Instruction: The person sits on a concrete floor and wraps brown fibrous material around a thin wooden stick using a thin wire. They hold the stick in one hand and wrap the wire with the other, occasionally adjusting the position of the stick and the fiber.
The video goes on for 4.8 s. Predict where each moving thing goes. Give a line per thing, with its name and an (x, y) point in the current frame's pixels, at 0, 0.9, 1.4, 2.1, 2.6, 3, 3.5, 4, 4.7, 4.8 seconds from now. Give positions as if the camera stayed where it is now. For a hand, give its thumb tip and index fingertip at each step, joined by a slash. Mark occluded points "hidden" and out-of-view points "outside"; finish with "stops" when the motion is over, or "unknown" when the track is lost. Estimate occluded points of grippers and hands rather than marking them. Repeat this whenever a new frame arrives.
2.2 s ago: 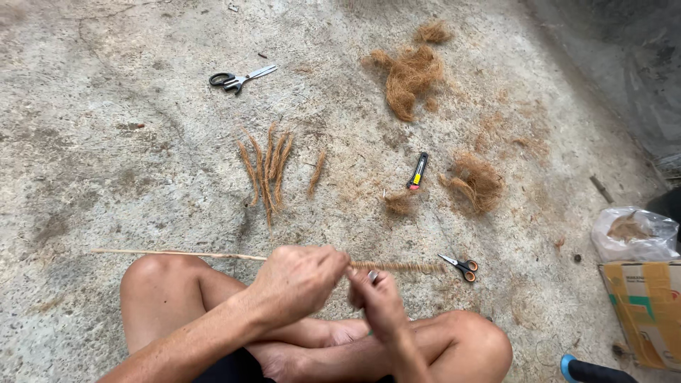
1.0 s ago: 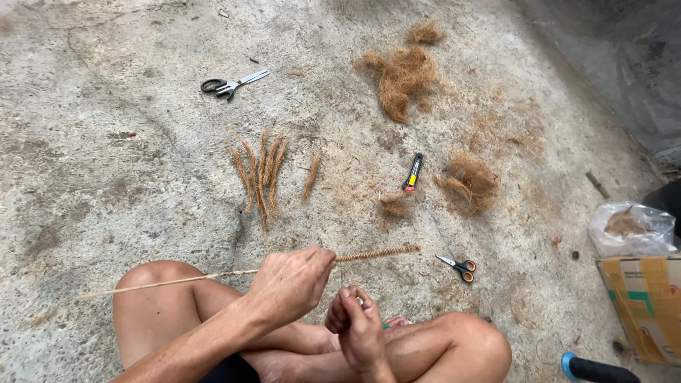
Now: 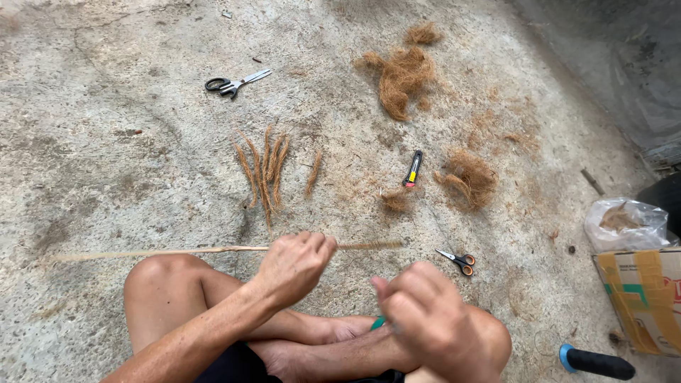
thin wooden stick wrapped in brown fiber: (245, 249) (231, 233) (278, 261) (250, 238) (266, 263) (244, 247) (276, 266) (257, 256) (282, 275) (281, 272)
small tube spool of thin wire: (392, 324) (333, 314) (408, 212) (392, 233) (381, 247) (323, 313) (403, 228) (345, 317) (391, 255) (376, 268)
left hand: (319, 251)/(325, 241) (293, 206)/(298, 202) (342, 294)/(348, 281) (311, 228)/(318, 218) (331, 279)/(340, 264) (303, 222)/(303, 219) (330, 295)/(341, 284) (323, 240)/(317, 236) (346, 305)/(341, 296) (345, 295)/(338, 288)
right hand: (371, 283)/(391, 303) (318, 295)/(336, 308) (377, 208)/(402, 224) (342, 297)/(355, 306) (352, 242)/(375, 259) (307, 308)/(325, 315) (370, 230)/(400, 238) (315, 304)/(331, 325) (360, 259)/(385, 265) (350, 271)/(370, 281)

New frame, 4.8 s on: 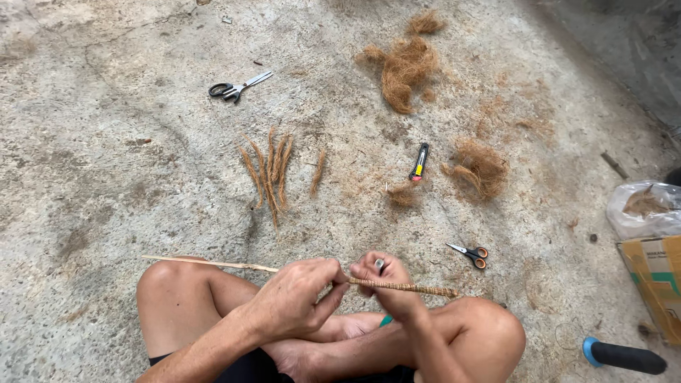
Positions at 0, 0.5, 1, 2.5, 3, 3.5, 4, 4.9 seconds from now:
thin wooden stick wrapped in brown fiber: (281, 271) (268, 259) (285, 274) (341, 241) (342, 244) (337, 236) (340, 235) (312, 190)
small tube spool of thin wire: (380, 264) (334, 320) (392, 256) (394, 276) (382, 270) (372, 264) (376, 263) (386, 292)
left hand: (345, 291)/(338, 285) (325, 256)/(325, 251) (338, 311)/(331, 304) (360, 245)/(355, 240) (334, 249)/(340, 229) (330, 241)/(339, 229) (339, 239)/(346, 231) (330, 185)/(330, 189)
right hand: (354, 268)/(374, 277) (313, 311)/(327, 326) (361, 269)/(391, 268) (373, 251)/(372, 233) (353, 247)/(353, 237) (340, 242)/(340, 234) (349, 241)/(348, 232) (376, 280)/(371, 294)

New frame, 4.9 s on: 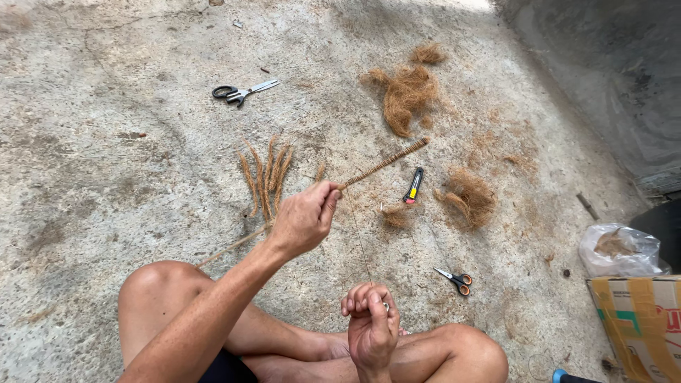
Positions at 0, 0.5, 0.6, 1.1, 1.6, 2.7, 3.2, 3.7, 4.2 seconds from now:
thin wooden stick wrapped in brown fiber: (319, 198) (271, 204) (272, 207) (294, 274) (255, 225) (241, 227) (275, 269) (260, 247) (276, 256)
small tube spool of thin wire: (385, 306) (368, 355) (366, 366) (469, 245) (356, 325) (341, 353) (396, 248) (366, 322) (351, 297)
left hand: (338, 195)/(337, 198) (328, 191)/(323, 194) (327, 201)/(323, 203) (341, 321)/(342, 310) (319, 211)/(314, 210) (304, 215)/(305, 213) (341, 300)/(337, 291) (310, 262)/(316, 255) (327, 267)/(331, 257)
right hand: (375, 293)/(369, 307) (343, 331)/(359, 348) (346, 328)/(362, 355) (436, 223)/(455, 246) (332, 305)/(329, 298) (318, 324)/(320, 314) (376, 238)/(370, 234) (355, 299)/(350, 282) (328, 285)/(321, 287)

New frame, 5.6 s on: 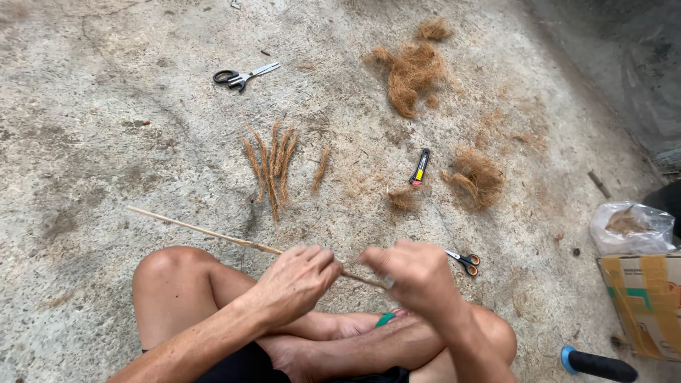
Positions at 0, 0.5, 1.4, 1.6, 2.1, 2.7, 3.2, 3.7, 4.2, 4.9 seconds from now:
thin wooden stick wrapped in brown fiber: (281, 253) (273, 247) (342, 222) (346, 223) (325, 240) (363, 224) (356, 231) (354, 239) (358, 244) (364, 208)
small tube spool of thin wire: (387, 283) (352, 297) (388, 281) (384, 286) (420, 264) (406, 261) (393, 252) (391, 267) (387, 279) (406, 256)
left hand: (326, 279)/(331, 269) (328, 259)/(328, 252) (355, 224)/(354, 215) (363, 226)/(363, 216) (368, 274)/(377, 263) (370, 230)/(371, 221) (359, 248)/(356, 214) (353, 246)/(354, 235) (355, 252)/(354, 239) (371, 213)/(374, 206)
right hand: (376, 267)/(369, 260) (327, 289)/(322, 286) (367, 256)/(367, 244) (368, 258)/(370, 244) (400, 261)/(394, 252) (383, 243)/(377, 226) (367, 234)/(369, 228) (365, 245)/(366, 236) (365, 251)/(369, 243) (393, 233)/(391, 219)

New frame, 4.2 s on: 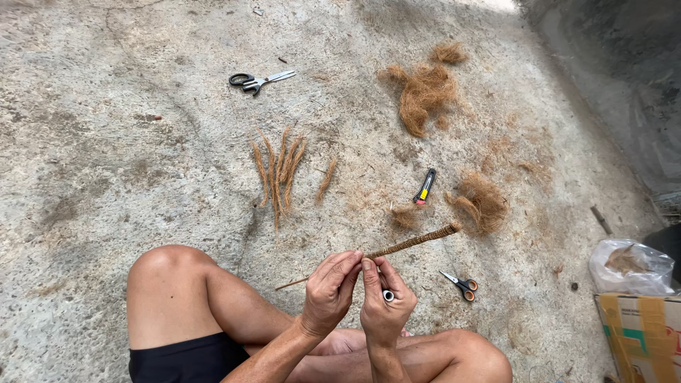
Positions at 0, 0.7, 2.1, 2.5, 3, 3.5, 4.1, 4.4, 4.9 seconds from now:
thin wooden stick wrapped in brown fiber: (362, 257) (372, 222) (339, 231) (359, 254) (301, 231) (381, 268) (382, 208) (378, 193) (372, 194)
small tube spool of thin wire: (388, 296) (410, 275) (418, 314) (428, 260) (379, 298) (449, 269) (445, 277) (444, 211) (422, 190)
left hand: (359, 266)/(359, 253) (379, 228)/(382, 221) (374, 248)/(376, 250) (384, 280)/(391, 273) (361, 248)/(365, 240) (412, 289)/(415, 275) (395, 201)/(399, 212) (380, 186)/(385, 195) (371, 169)/(376, 191)
right hand: (368, 265)/(373, 257) (399, 250)/(397, 235) (405, 284)/(418, 298) (404, 257)/(415, 270) (362, 290)/(382, 298) (423, 261)/(434, 277) (422, 248)/(442, 273) (414, 193)/(431, 207) (397, 182)/(384, 169)

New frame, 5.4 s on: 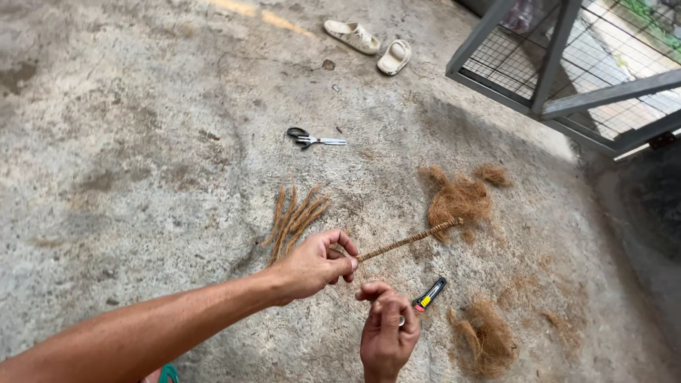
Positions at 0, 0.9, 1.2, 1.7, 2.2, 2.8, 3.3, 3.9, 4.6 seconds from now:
thin wooden stick wrapped in brown fiber: (335, 264) (295, 260) (326, 273) (284, 259) (278, 266) (319, 281) (338, 280) (343, 286) (327, 272)
small tube spool of thin wire: (401, 319) (403, 304) (366, 305) (361, 319) (325, 316) (373, 295) (383, 310) (386, 316) hidden
left hand: (353, 265)/(354, 259) (324, 318)/(325, 322) (344, 277)/(346, 276) (311, 306)/(309, 311) (319, 262)/(319, 264) (336, 284)/(340, 283) (350, 281)/(352, 280) (349, 281)/(351, 290) (342, 263)/(340, 281)
right hand: (393, 301)/(378, 309) (371, 305)/(393, 316) (350, 294)/(352, 315) (340, 311)/(356, 321) (303, 309)/(319, 325) (356, 288)/(362, 295) (362, 282)/(358, 279) (364, 288)/(360, 285) (379, 295)/(369, 305)

